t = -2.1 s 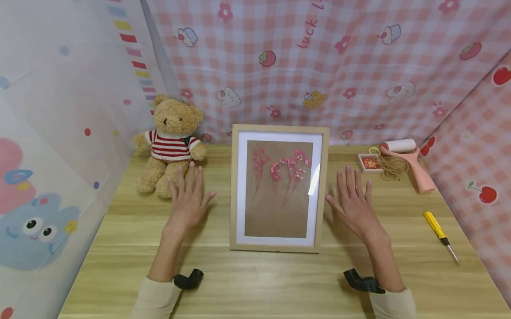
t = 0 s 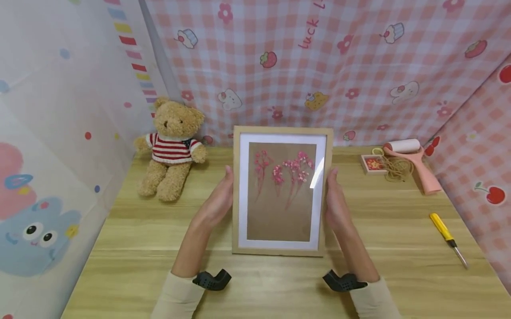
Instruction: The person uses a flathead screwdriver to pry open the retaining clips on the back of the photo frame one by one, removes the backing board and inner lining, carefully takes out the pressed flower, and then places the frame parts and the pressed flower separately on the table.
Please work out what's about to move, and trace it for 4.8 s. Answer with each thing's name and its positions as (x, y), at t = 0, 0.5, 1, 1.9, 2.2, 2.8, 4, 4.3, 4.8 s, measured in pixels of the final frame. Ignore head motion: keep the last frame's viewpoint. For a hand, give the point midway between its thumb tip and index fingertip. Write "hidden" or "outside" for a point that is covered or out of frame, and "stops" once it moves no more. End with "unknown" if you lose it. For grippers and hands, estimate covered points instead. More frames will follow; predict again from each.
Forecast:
wooden photo frame: (281, 191) (282, 185) (287, 183) (283, 220) (278, 234) (273, 236) (272, 235) (272, 234) (269, 228)
left hand: (233, 163) (229, 163) (222, 162) (221, 176) (223, 192) (224, 199) (234, 205) (235, 204) (234, 200)
right hand: (326, 168) (325, 170) (342, 166) (326, 178) (321, 186) (314, 188) (304, 185) (303, 182) (301, 179)

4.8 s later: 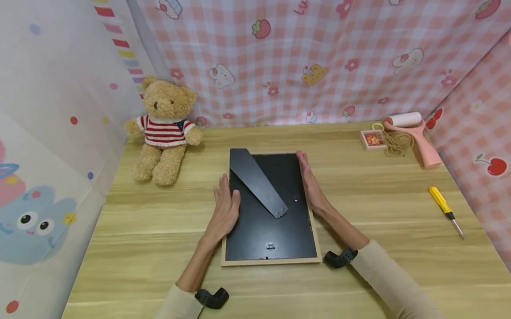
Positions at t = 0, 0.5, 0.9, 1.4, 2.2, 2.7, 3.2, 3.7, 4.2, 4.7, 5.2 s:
yellow-handled flathead screwdriver: (446, 210) (446, 210) (446, 210) (446, 210) (430, 192) (356, 170) (301, 173) (274, 170) (254, 164) (248, 161) (240, 160)
right hand: (299, 157) (297, 158) (317, 159) unknown

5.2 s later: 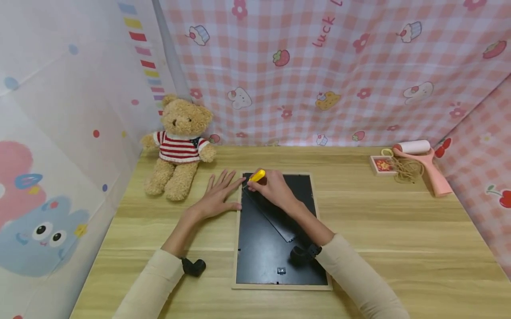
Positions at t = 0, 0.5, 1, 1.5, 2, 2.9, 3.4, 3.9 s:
yellow-handled flathead screwdriver: (254, 180) (258, 180) (250, 176) (246, 173) (265, 174) (281, 237) (274, 243) (264, 247)
left hand: (244, 190) (245, 190) (244, 190) (243, 190) (242, 189) (239, 237) stops
right hand: (248, 182) (250, 182) (244, 180) (242, 179) (256, 177) (271, 230) (265, 238) (256, 242)

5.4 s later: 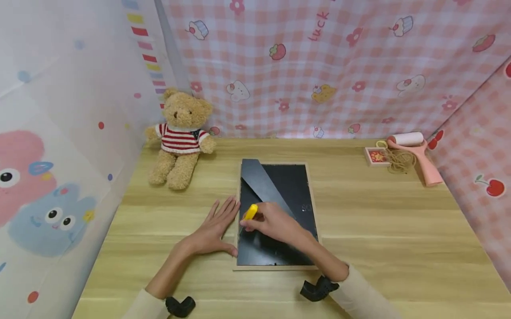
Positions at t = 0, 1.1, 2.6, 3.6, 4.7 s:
wooden photo frame: (276, 214) (273, 208) (288, 195) stops
yellow-handled flathead screwdriver: (248, 216) (315, 164) (350, 214) (313, 197) (263, 186)
left hand: (239, 223) (233, 231) (238, 188) stops
right hand: (246, 218) (307, 166) (340, 206) (310, 188) (258, 185)

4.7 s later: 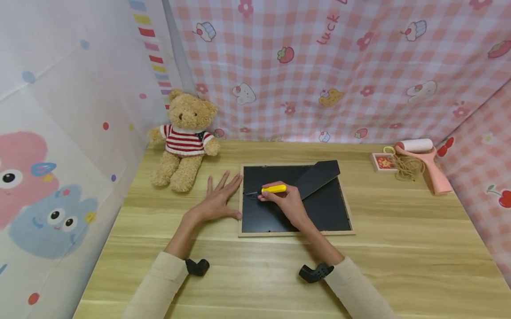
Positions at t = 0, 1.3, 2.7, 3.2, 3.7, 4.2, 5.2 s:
yellow-handled flathead screwdriver: (267, 191) (264, 189) (251, 181) (258, 187) (250, 181) (250, 182) (257, 185)
right hand: (262, 189) (257, 187) (246, 185) (251, 187) (245, 184) (245, 185) (252, 185)

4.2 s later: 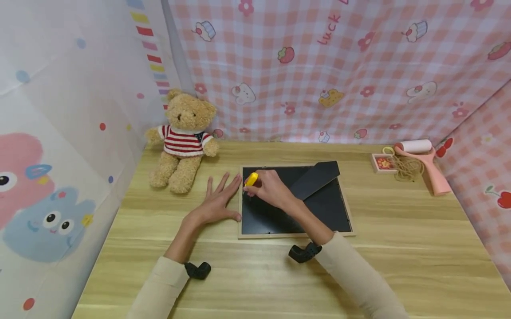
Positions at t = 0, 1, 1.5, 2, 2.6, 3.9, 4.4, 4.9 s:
yellow-handled flathead screwdriver: (250, 183) (257, 186) (324, 154) (332, 164) (352, 188) (366, 206) (292, 166) (276, 172)
left hand: (243, 195) (243, 198) (246, 214) (241, 210) (237, 196) (255, 185) stops
right hand: (245, 186) (252, 186) (315, 158) (323, 166) (338, 190) (347, 196) (287, 166) (272, 172)

